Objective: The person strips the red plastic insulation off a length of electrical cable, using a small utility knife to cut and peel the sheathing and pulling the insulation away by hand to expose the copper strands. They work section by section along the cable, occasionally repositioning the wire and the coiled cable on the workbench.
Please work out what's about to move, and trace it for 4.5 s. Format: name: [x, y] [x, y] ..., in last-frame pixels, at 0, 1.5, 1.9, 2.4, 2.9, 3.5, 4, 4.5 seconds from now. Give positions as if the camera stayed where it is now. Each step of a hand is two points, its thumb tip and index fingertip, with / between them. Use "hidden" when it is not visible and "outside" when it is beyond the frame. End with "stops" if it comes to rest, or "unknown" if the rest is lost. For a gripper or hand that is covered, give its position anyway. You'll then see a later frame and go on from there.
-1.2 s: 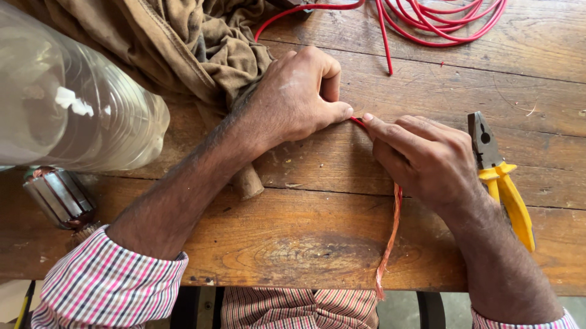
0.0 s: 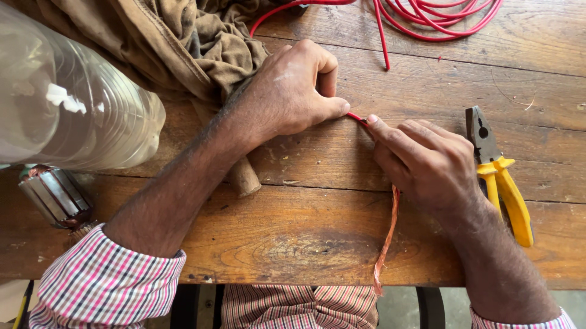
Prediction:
red cable with exposed copper end: [357, 119] [364, 120] [365, 123] [365, 125] [365, 127] [355, 126] [363, 128] [366, 129]
green-handled utility knife: hidden [398, 150] [407, 157] [412, 158] [409, 162] [404, 166] [400, 170] [412, 177]
left hand: [345, 108]/[320, 101] [360, 101]/[344, 100] [360, 100]/[344, 98] [356, 109]/[342, 102] [356, 109]/[337, 101] [345, 108]/[327, 103] [352, 108]/[334, 103] [355, 108]/[336, 103]
right hand: [377, 142]/[370, 118] [385, 142]/[379, 121] [386, 149]/[380, 126] [388, 148]/[382, 126] [387, 155]/[383, 130] [375, 160]/[375, 134] [380, 161]/[379, 135] [386, 165]/[386, 141]

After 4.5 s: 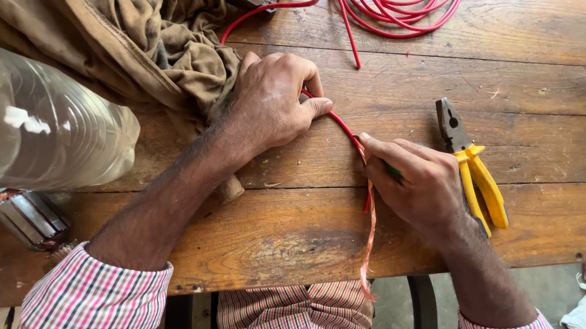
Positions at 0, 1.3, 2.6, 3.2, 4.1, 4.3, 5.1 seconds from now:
green-handled utility knife: [391, 170] [391, 178] [374, 185] [394, 187] [393, 162] [389, 141] [387, 149]
left hand: [332, 107]/[314, 103] [333, 107]/[314, 103] [327, 109]/[309, 104] [326, 106]/[307, 100] [331, 107]/[313, 103] [333, 107]/[317, 101] [323, 117]/[316, 111]
right hand: [366, 161]/[364, 137] [367, 170]/[366, 144] [357, 175]/[359, 153] [373, 177]/[374, 150] [371, 145]/[372, 125] [367, 128]/[367, 112] [364, 131]/[370, 117]

